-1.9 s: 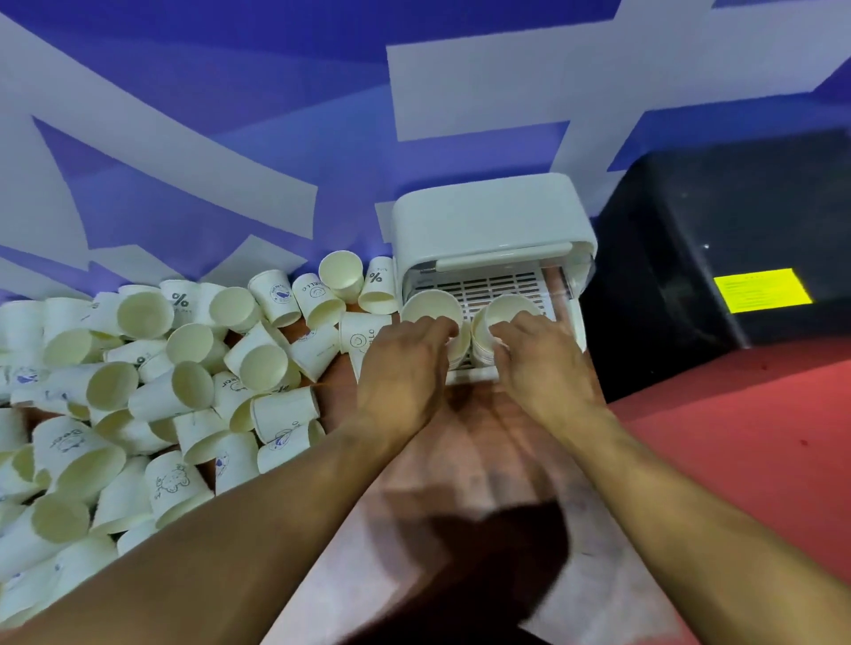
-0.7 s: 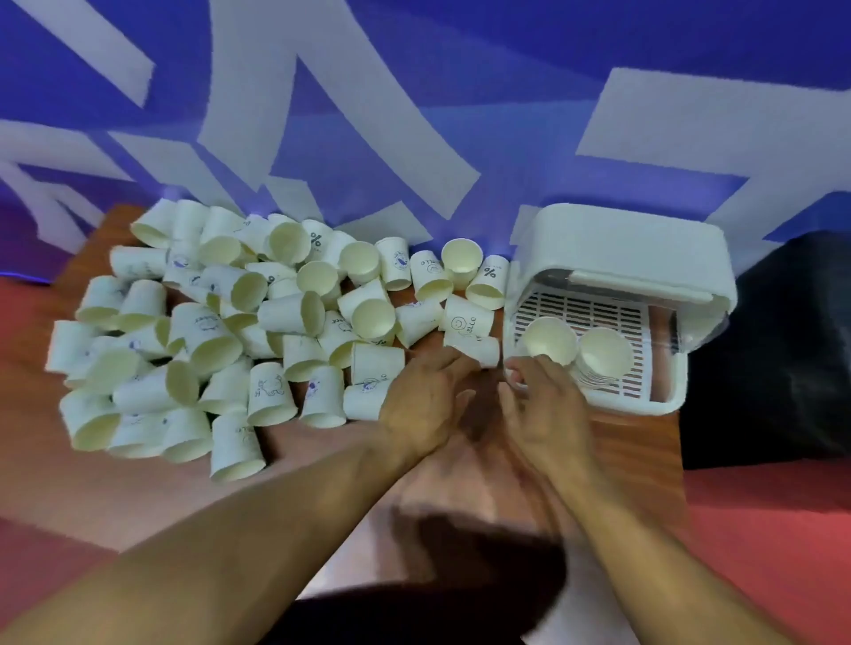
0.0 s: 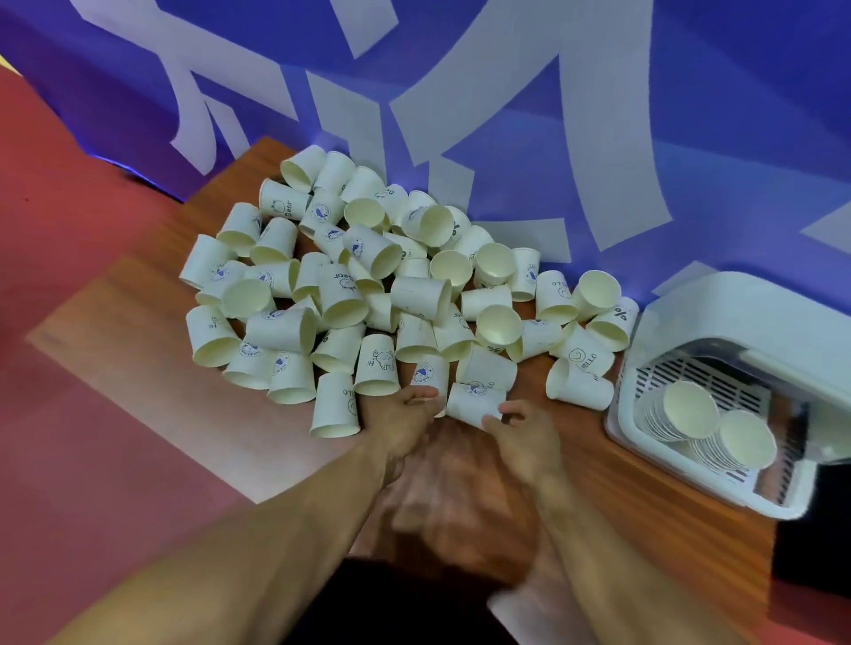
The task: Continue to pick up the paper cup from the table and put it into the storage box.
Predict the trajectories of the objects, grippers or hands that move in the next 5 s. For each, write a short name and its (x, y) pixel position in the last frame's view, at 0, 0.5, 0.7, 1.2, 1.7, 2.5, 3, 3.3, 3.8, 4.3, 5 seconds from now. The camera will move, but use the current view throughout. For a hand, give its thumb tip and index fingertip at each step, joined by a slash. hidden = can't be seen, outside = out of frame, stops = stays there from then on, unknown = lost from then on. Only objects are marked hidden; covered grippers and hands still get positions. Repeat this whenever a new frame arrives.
paper cup with blue logo: (429, 379) (433, 386) (445, 391) (619, 372) (713, 393) (688, 404) (694, 411) stops
paper cup with blue logo: (475, 404) (476, 410) (490, 416) (731, 421) (797, 444) (749, 434) (753, 442) stops
white paper cup: (282, 330) (282, 330) (282, 330) (282, 330) (282, 330) (282, 330) (282, 330) (282, 330) hidden hidden (393, 291)
paper cup with Beer print: (340, 295) (340, 295) (340, 295) (340, 295) (340, 295) (340, 295) (340, 295) (340, 295) (340, 295) (340, 295) (449, 304)
left hand: (445, 401)/(440, 397) (432, 405)/(429, 410) (431, 403)/(426, 403) (622, 386)/(624, 364) (711, 432)/(736, 425) (690, 440)/(705, 421) (555, 403)/(561, 388) (415, 374)/(418, 356) (281, 335)/(302, 322) (287, 328)/(293, 334) (363, 322)/(359, 322)
right hand: (484, 417)/(497, 406) (477, 415)/(486, 404) (501, 409)/(508, 399) (751, 444)/(783, 422) (794, 465)/(810, 437) (728, 444)/(731, 427) (632, 421)/(641, 393) (506, 401)/(511, 370) (320, 325)/(324, 311) (311, 294)/(324, 290) (446, 307)/(459, 297)

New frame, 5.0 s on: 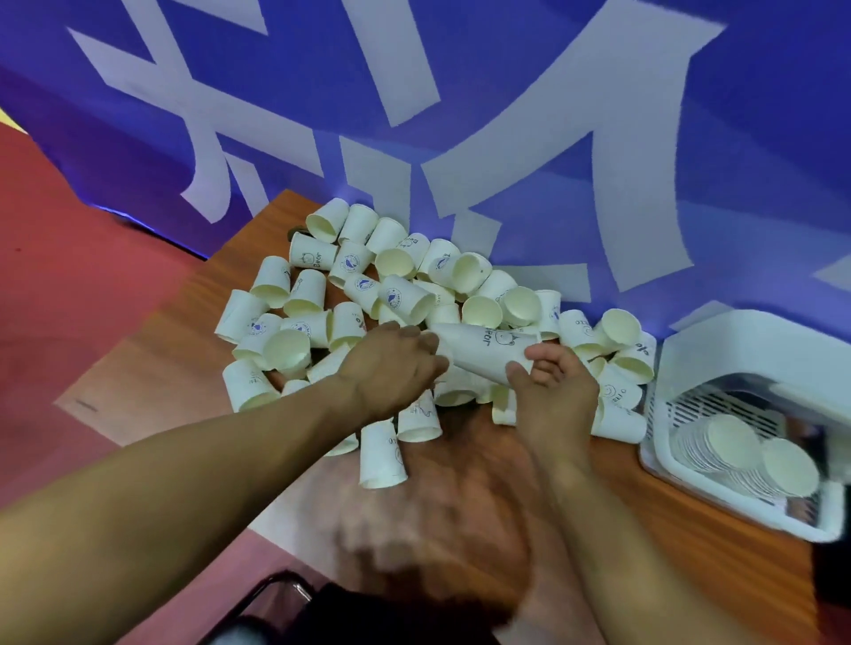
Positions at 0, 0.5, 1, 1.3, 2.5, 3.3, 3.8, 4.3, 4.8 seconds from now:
white paper cup: (449, 343) (715, 397) (794, 424) (746, 436) (734, 439) (734, 439) (734, 439) hidden hidden
paper cup with Beer print: (503, 354) (782, 435) (838, 465) (784, 458) (793, 465) (793, 465) (793, 465) hidden hidden
white paper cup: (459, 342) (459, 342) (459, 342) (459, 342) (459, 342) (455, 336) (501, 308) (723, 369) (789, 426)
paper cup with percent sign: (534, 367) (534, 367) (534, 367) (534, 367) (534, 367) (534, 367) (565, 357) (780, 421) outside
left hand: (426, 376)/(422, 376) (717, 430)/(698, 422) (806, 460)/(793, 456) (742, 464)/(750, 467) (518, 422)/(508, 401) (488, 357)/(485, 365) (538, 339)/(539, 339) (693, 400)/(713, 402) (773, 470)/(795, 468)
right hand: (512, 360)/(524, 351) (817, 464)/(848, 434) (842, 493)/(848, 461) (776, 482)/(770, 460) (586, 436)/(587, 413) (519, 398)/(530, 390) (574, 391)/(564, 385) (784, 452)/(803, 416) outside

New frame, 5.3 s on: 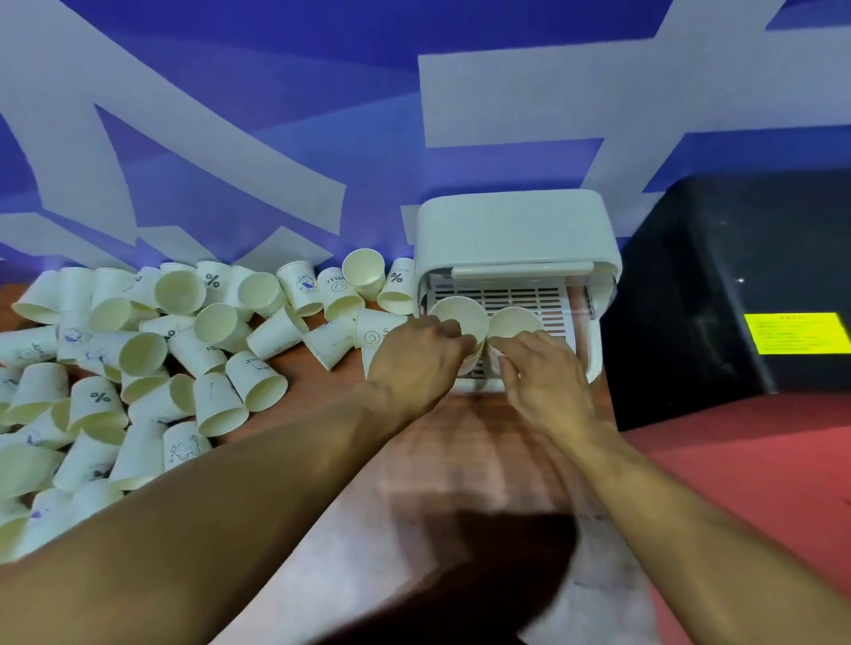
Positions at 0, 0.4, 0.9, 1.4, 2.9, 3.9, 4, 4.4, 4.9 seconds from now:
paper cup with HELLO smiley: (298, 408) (298, 408) (298, 408) (339, 462) (163, 359) (447, 305) (452, 314) (454, 333) (454, 330)
white printed paper cup: (221, 326) (221, 326) (221, 326) (221, 326) (201, 299) (532, 317) (520, 325) (508, 326) (501, 332)
left hand: (446, 353)/(462, 348) (448, 360)/(466, 351) (316, 439)/(298, 421) (310, 472)/(300, 459) (122, 374)/(117, 362) (450, 348)/(455, 341) (449, 357)/(455, 350) (461, 357)/(457, 363) (443, 348)/(441, 327)
right hand: (507, 357)/(497, 347) (504, 360)/(494, 341) (396, 413)/(385, 391) (349, 447)/(338, 417) (198, 325)/(196, 317) (526, 355)/(523, 343) (514, 363)/(515, 357) (497, 352)/(498, 361) (477, 345)/(479, 335)

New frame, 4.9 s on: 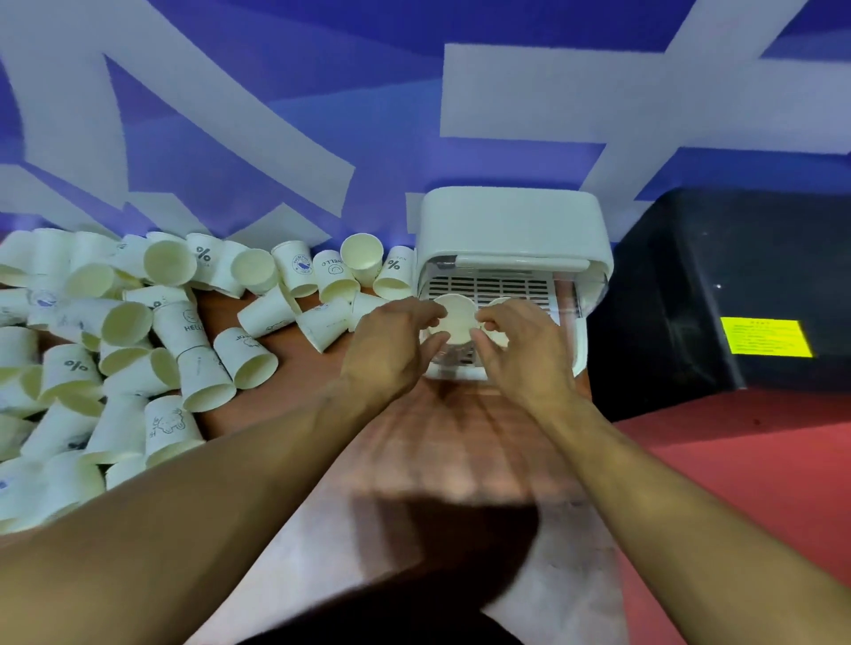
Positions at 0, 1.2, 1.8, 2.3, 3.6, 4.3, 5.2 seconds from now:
paper cup with blue logo: (113, 322) hidden hidden (112, 267) (451, 315) stops
paper cup with blue logo: (168, 261) (168, 261) (149, 253) (239, 261) (505, 317) stops
left hand: (445, 331)/(444, 312) (76, 338)/(96, 331) (42, 299)/(44, 335) (91, 304)/(89, 311) (440, 343)/(453, 339) (366, 392)/(377, 353) (23, 513)/(33, 527)
right hand: (478, 331)/(481, 321) (98, 295)/(112, 274) (118, 265)/(119, 250) (214, 267)/(216, 219) (497, 345)/(485, 324) (411, 366)/(408, 339) (91, 521)/(106, 525)

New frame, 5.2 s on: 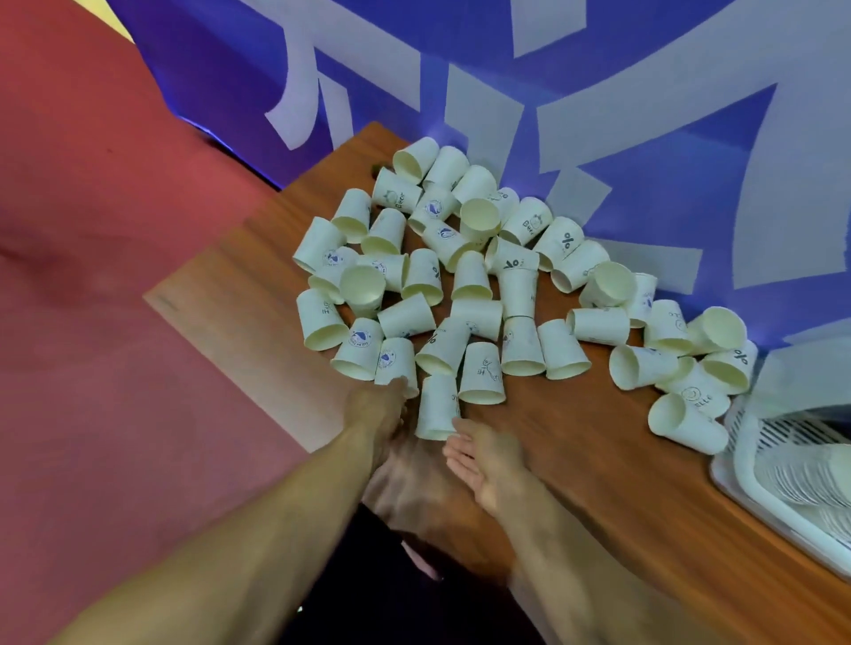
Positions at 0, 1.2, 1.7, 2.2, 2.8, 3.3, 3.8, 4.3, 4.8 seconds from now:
paper cup with blue logo: (396, 364) (416, 412) (718, 426) outside outside outside stops
paper cup with HELLO smiley: (437, 406) (536, 445) outside outside outside outside outside stops
paper cup with percent sign: (513, 259) (513, 259) (513, 259) (513, 259) (513, 259) (513, 259) (513, 259) (513, 259) (549, 242)
left hand: (404, 382)/(406, 397) (419, 433)/(425, 439) (709, 464)/(703, 494) outside (845, 522)/(841, 497) outside (593, 330)/(598, 300) (489, 233)/(491, 216) (466, 229)/(478, 226)
right hand: (451, 424)/(449, 432) (557, 450)/(561, 446) outside outside outside outside (703, 352)/(709, 335) (543, 275)/(541, 258) (501, 241)/(497, 244)

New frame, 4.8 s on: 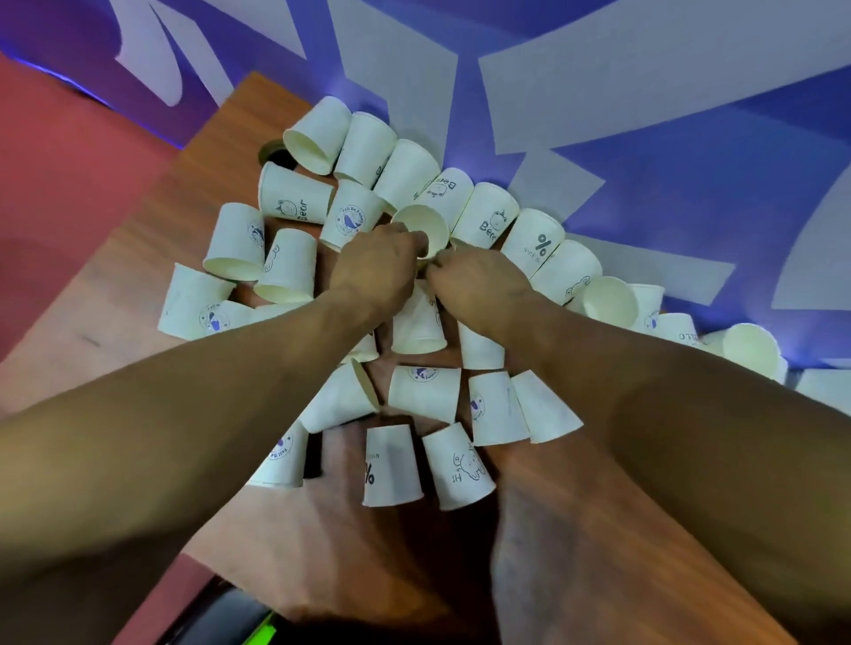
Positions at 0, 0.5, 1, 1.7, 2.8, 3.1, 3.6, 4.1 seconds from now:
white paper cup: (420, 230) (496, 216) outside outside outside outside stops
paper cup with percent sign: (518, 271) (589, 255) outside outside outside stops
paper cup with percent sign: (391, 464) (391, 464) (391, 464) (391, 464) (391, 464) (391, 464) (391, 464) (383, 446)
left hand: (400, 256)/(418, 244) (470, 255)/(475, 245) outside outside outside outside/(632, 619) (314, 489)/(308, 454) (257, 502)/(276, 468)
right hand: (451, 274)/(446, 273) (603, 298)/(598, 280) outside outside outside outside (424, 502)/(432, 463) (405, 516)/(394, 470)

